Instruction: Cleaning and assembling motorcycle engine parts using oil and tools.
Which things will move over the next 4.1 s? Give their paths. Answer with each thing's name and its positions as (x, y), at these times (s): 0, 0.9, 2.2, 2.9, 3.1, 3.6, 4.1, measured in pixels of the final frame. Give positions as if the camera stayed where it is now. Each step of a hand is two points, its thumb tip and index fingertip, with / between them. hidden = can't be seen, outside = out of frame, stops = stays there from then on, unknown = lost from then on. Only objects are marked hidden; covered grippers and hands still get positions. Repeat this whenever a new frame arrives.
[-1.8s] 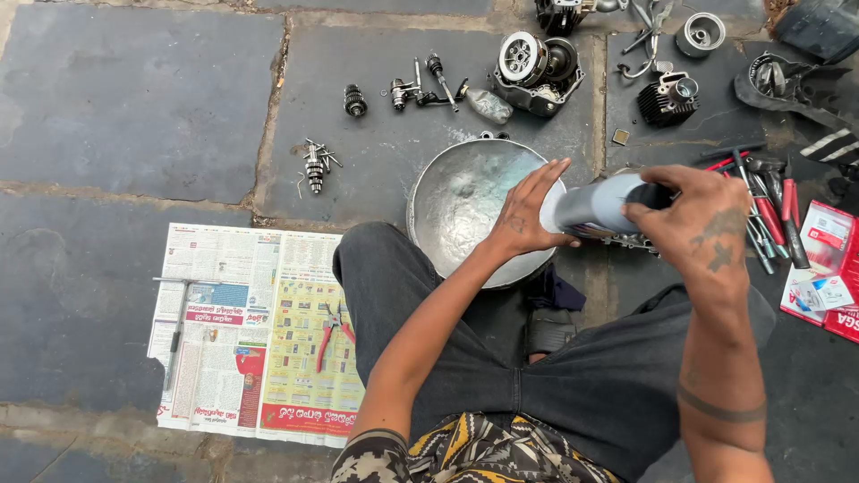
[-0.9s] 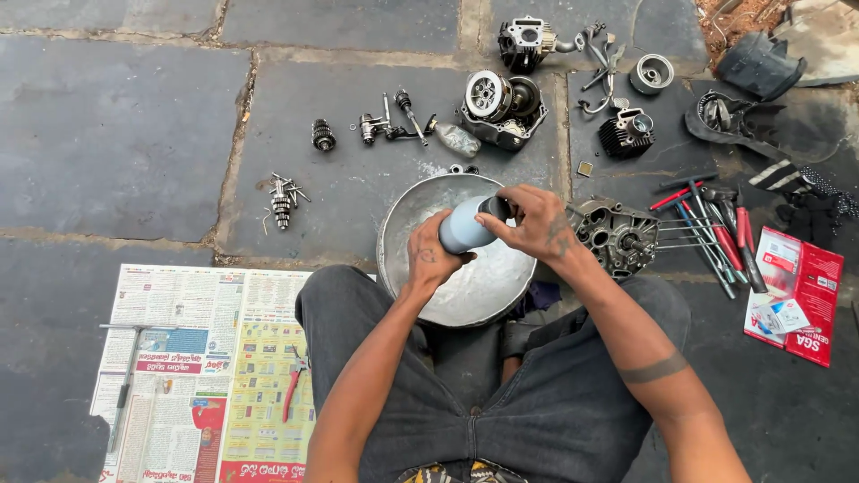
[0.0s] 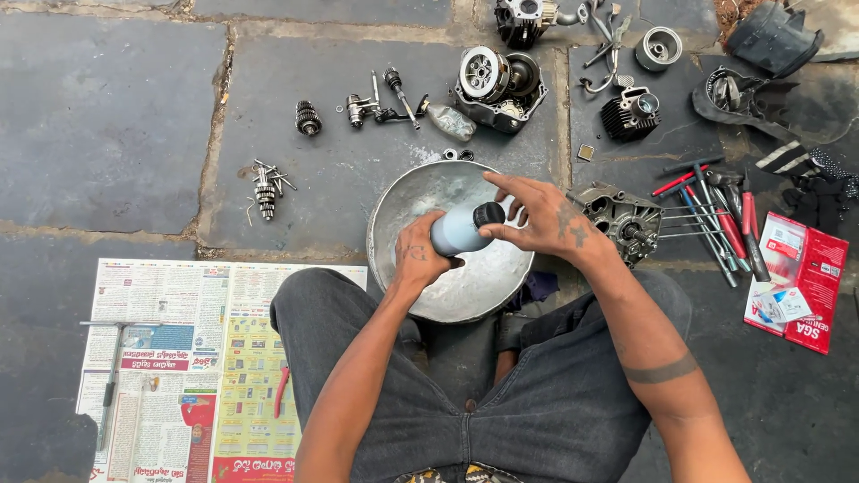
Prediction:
right hand: (483, 236)/(485, 176) (483, 234)/(483, 198) (490, 233)/(472, 207) (489, 240)/(490, 198) (487, 237)/(487, 200) (485, 243)/(477, 203) (492, 243)/(478, 221)

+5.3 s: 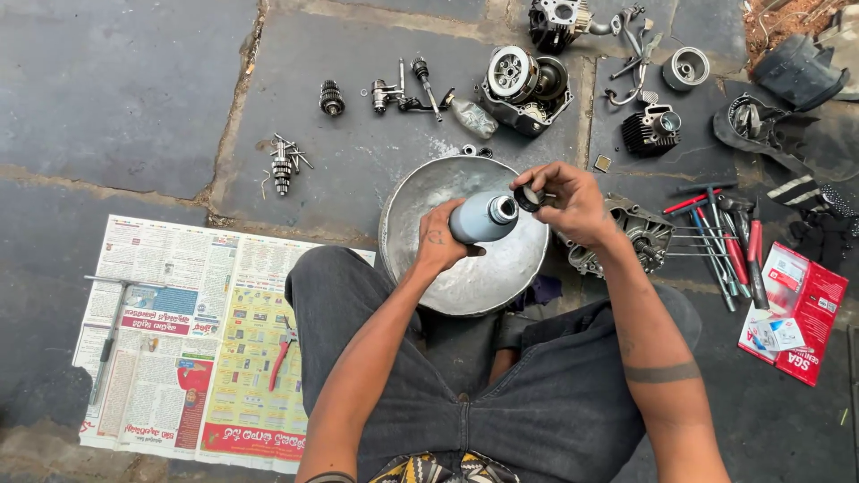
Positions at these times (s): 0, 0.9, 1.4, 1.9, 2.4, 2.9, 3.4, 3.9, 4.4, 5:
grey plastic oil bottle: (478, 220) (483, 231) (489, 242) (483, 248) (482, 245) (481, 241) (485, 243) (489, 245) (487, 237) (485, 237)
black bottle cap: (528, 197) (552, 194) hidden hidden hidden hidden hidden hidden hidden hidden
left hand: (482, 254)/(465, 203) (500, 255)/(483, 205) (496, 277)/(485, 223) (484, 282)/(477, 228) (485, 282)/(479, 230) (483, 277)/(475, 224) (489, 278)/(481, 229) (499, 275)/(484, 226) (500, 267)/(484, 221) (503, 268)/(482, 223)
right hand: (537, 217)/(534, 193) (555, 222)/(560, 190) (527, 237)/(529, 221) (516, 242)/(518, 228) (515, 236)/(511, 230) (521, 234)/(517, 224) (515, 227)/(518, 220) (524, 216)/(525, 216) (532, 208)/(526, 212) (611, 170)/(614, 167)

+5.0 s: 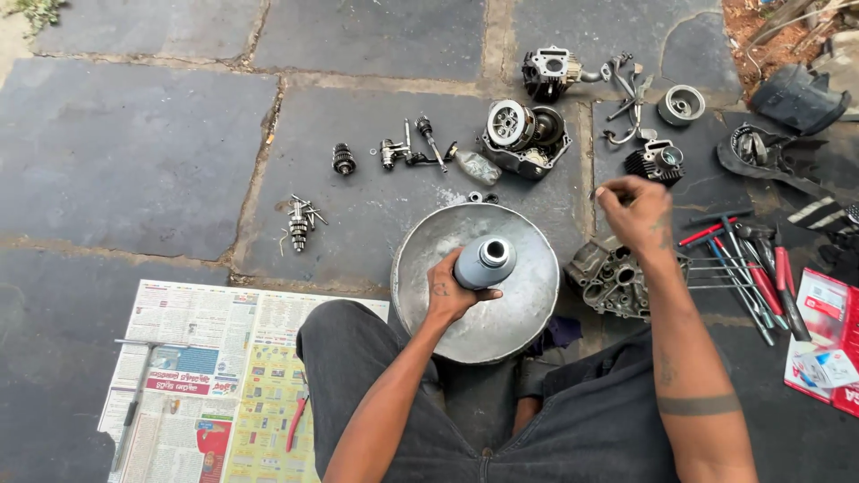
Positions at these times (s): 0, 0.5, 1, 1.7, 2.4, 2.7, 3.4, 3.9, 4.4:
grey plastic oil bottle: (482, 264) (484, 265) (490, 267) (490, 268) (483, 262) (488, 275) (479, 276) (479, 275) (460, 284)
black bottle cap: hidden (608, 188) (577, 215) (587, 306) hidden hidden (555, 301) (555, 301) hidden
small clear bottle: (476, 166) (476, 166) (476, 166) (476, 166) (476, 166) (476, 166) (476, 166) (476, 166) (453, 154)
left hand: (502, 295)/(477, 251) (505, 297)/(481, 252) (510, 300)/(487, 256) (510, 303)/(484, 255) (501, 295)/(474, 249) (502, 308)/(482, 255) (468, 292)/(466, 252) (493, 301)/(477, 250) (475, 299)/(458, 250)
right hand: (600, 189)/(603, 186) (599, 195)/(606, 168) (563, 224)/(569, 191) (599, 325)/(580, 294) (514, 298)/(507, 243) (493, 301)/(481, 252) (471, 301)/(477, 266) (498, 248)/(492, 232) (456, 199)/(447, 189)

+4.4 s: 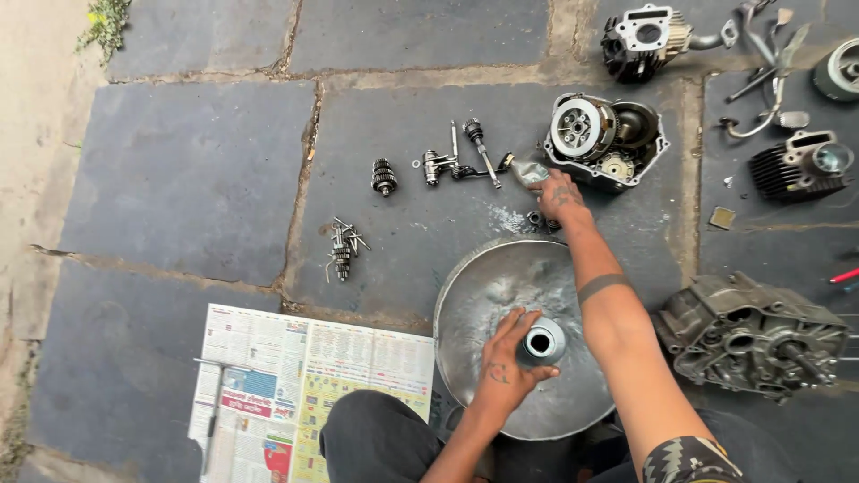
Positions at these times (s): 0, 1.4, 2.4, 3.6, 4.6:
grey plastic oil bottle: (540, 345) (538, 455) stops
small clear bottle: (533, 176) outside outside outside outside
small yellow bottle cap: hidden (550, 361) (540, 359) hidden (508, 360)
left hand: (558, 377)/(537, 311) (518, 356)/(581, 347) (535, 371)/(558, 345) (516, 342)/(537, 336) (555, 422)/(547, 374)
right hand: (539, 200)/(528, 186) (608, 437)/(585, 390) (551, 408)/(600, 368) (569, 405)/(600, 374) (564, 481)/(611, 404)

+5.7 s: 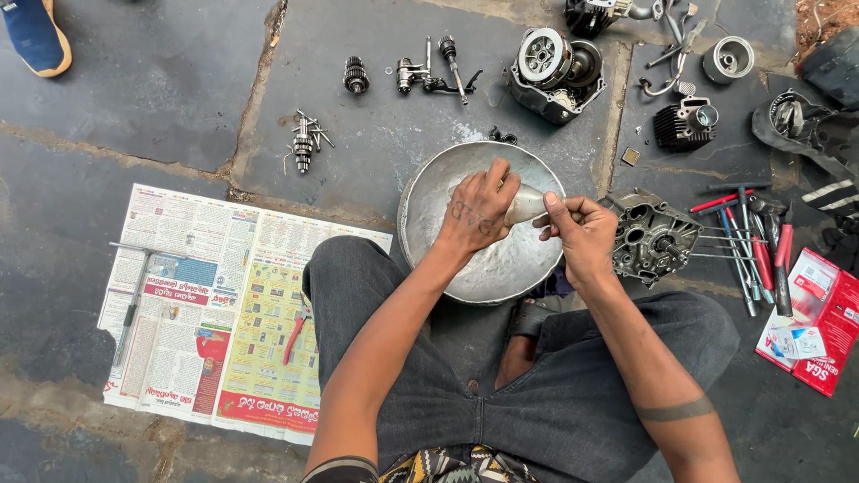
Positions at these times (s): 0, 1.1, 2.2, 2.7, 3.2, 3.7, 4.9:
grey plastic oil bottle: hidden (497, 216) (599, 166) stops
small clear bottle: (523, 205) (472, 167) (490, 191) (501, 190) stops
left hand: (502, 212)/(510, 183) (503, 188)/(471, 156) (517, 196)/(510, 172) (535, 203)/(519, 178) (535, 206)/(516, 180) (534, 203)/(519, 179) (529, 197)/(516, 177)
right hand: (552, 198)/(549, 211) (467, 236)/(495, 193) (559, 186)/(588, 128) (558, 185)/(575, 138) (560, 188)/(570, 139) (565, 186)/(569, 138) (572, 197)/(566, 140)

